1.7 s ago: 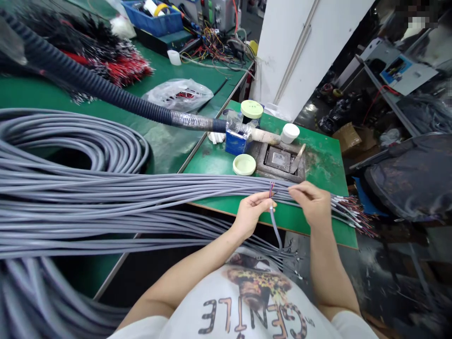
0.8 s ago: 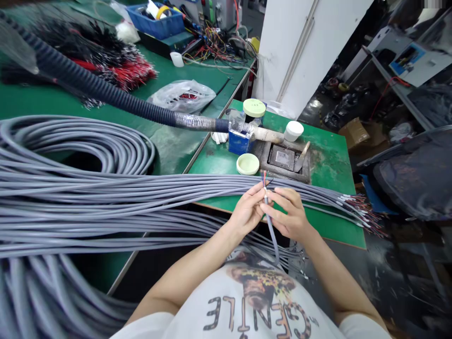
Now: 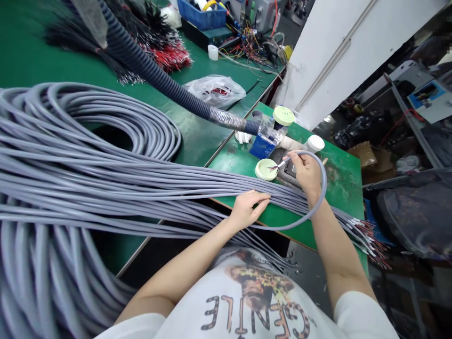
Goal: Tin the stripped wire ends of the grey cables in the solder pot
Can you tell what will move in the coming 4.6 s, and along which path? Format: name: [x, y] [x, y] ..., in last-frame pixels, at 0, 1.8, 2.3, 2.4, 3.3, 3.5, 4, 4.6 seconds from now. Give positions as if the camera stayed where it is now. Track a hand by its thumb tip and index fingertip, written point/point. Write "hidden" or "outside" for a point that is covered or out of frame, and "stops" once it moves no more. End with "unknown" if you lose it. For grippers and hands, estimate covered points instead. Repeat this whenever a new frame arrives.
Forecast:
grey cable with stripped wire ends: [304, 219] hidden [301, 205] [300, 205] [297, 259] [296, 256] [287, 247] [282, 254]
left hand: [269, 204]/[274, 198] [267, 205]/[273, 201] [268, 203]/[272, 200] [267, 204]/[272, 201] [292, 220]/[289, 234] [292, 227]/[290, 240] [291, 234]/[287, 248] [292, 239]/[288, 251]

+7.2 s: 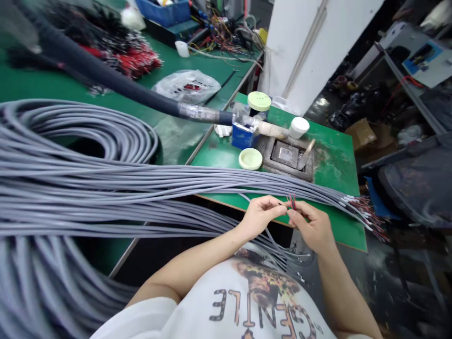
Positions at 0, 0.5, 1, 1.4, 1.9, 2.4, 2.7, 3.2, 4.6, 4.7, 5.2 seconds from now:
grey cable with stripped wire ends: [271, 238] [276, 226] [280, 216] [283, 209] [279, 205] [292, 207] [294, 208] [294, 207] [279, 203] [279, 203] [292, 208]
left hand: [288, 209]/[284, 210] [267, 190]/[271, 185] [262, 193]/[262, 190] [259, 197]/[261, 196] stops

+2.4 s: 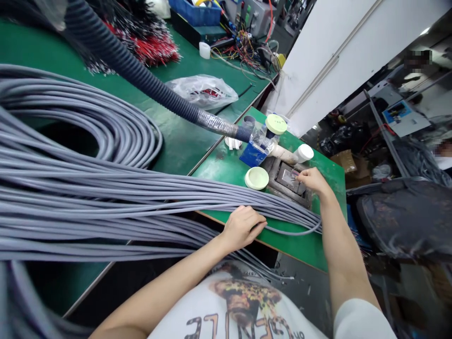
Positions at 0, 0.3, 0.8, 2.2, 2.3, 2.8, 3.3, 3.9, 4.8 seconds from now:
grey cable with stripped wire ends: [290, 234] [290, 234] [290, 233] [282, 231] [282, 231] [292, 236] [290, 235] [299, 254] [298, 281]
left hand: [264, 224]/[265, 223] [264, 224]/[265, 223] [264, 224]/[266, 222] [266, 224]/[266, 223] [266, 224]/[266, 223] [265, 225]/[266, 223] [266, 224]/[266, 223] [287, 211]/[286, 203] [311, 230]/[316, 222]
right hand: [297, 178]/[299, 183] [298, 180]/[298, 184] [296, 179]/[297, 183] [263, 178]/[268, 182] [263, 178]/[267, 182] [291, 177]/[296, 183] [294, 179]/[297, 183] [303, 199]/[307, 211] [317, 247]/[315, 216]

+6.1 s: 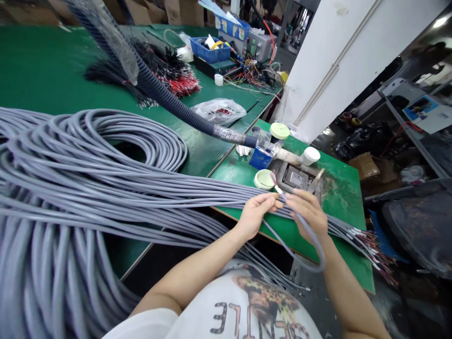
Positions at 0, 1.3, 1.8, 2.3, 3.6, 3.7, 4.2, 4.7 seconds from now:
grey cable with stripped wire ends: [293, 255] [294, 217] [298, 213] [298, 214] [302, 287] [302, 288] [301, 291] [301, 287]
left hand: [274, 200]/[279, 198] [264, 211]/[268, 207] [264, 212]/[268, 208] [264, 212]/[268, 208] [302, 231]/[304, 234] [301, 231]/[303, 234] [304, 231]/[301, 235] [301, 236]/[301, 239]
right hand: [292, 213]/[286, 203] [297, 162]/[294, 163] [321, 169]/[319, 170] [316, 170]/[314, 171] [315, 259]/[313, 249] [314, 260]/[313, 251] [311, 261]/[308, 249] [307, 262]/[306, 254]

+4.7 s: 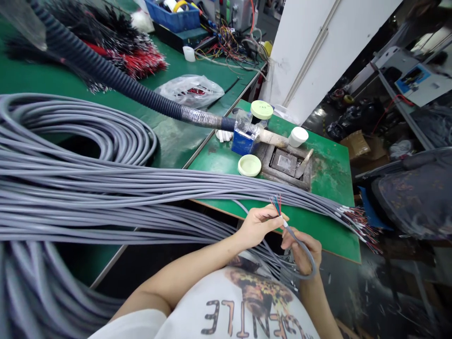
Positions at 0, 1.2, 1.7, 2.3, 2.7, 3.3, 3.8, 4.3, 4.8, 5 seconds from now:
grey cable with stripped wire ends: [286, 270] [288, 279] [288, 280] [286, 271] [279, 272] [280, 266] [280, 267] [275, 263] [271, 260] [270, 257]
left hand: [285, 221]/[286, 223] [307, 247]/[295, 253] [306, 245]/[294, 251] [297, 230]/[293, 240] [288, 221]/[288, 221] [296, 212]/[291, 212] [289, 217]/[290, 215] [285, 215]/[286, 214] [273, 199]/[271, 203] [272, 202]/[272, 201]
right hand: [293, 245]/[292, 237] [297, 253]/[289, 260] [297, 254]/[291, 263] [293, 249]/[293, 263] [294, 242]/[294, 254] [289, 241]/[290, 253] [300, 234]/[286, 231] [289, 217]/[289, 222] [291, 214]/[293, 221] [293, 217]/[294, 223]

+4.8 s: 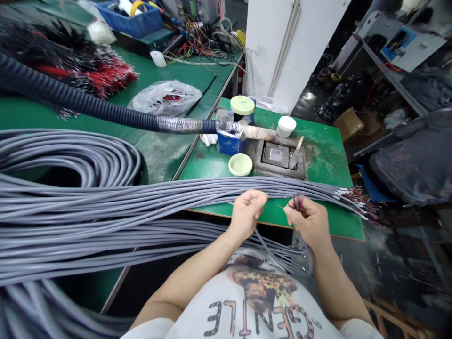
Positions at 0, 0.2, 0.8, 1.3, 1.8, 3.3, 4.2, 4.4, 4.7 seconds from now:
grey cable with stripped wire ends: [272, 255] [270, 253] [270, 251] [273, 244] [274, 227] [295, 225] stops
left hand: [265, 196]/[265, 199] [265, 199]/[265, 197] [278, 213]/[276, 212] [252, 195]/[253, 192] [253, 198]/[256, 196] stops
right hand: [285, 207]/[289, 214] [288, 209]/[290, 215] [284, 213]/[286, 220] [273, 184]/[275, 189] [245, 161]/[246, 163] [284, 158]/[285, 160] [284, 158]/[286, 161] [284, 158]/[288, 162] [286, 156]/[290, 160]

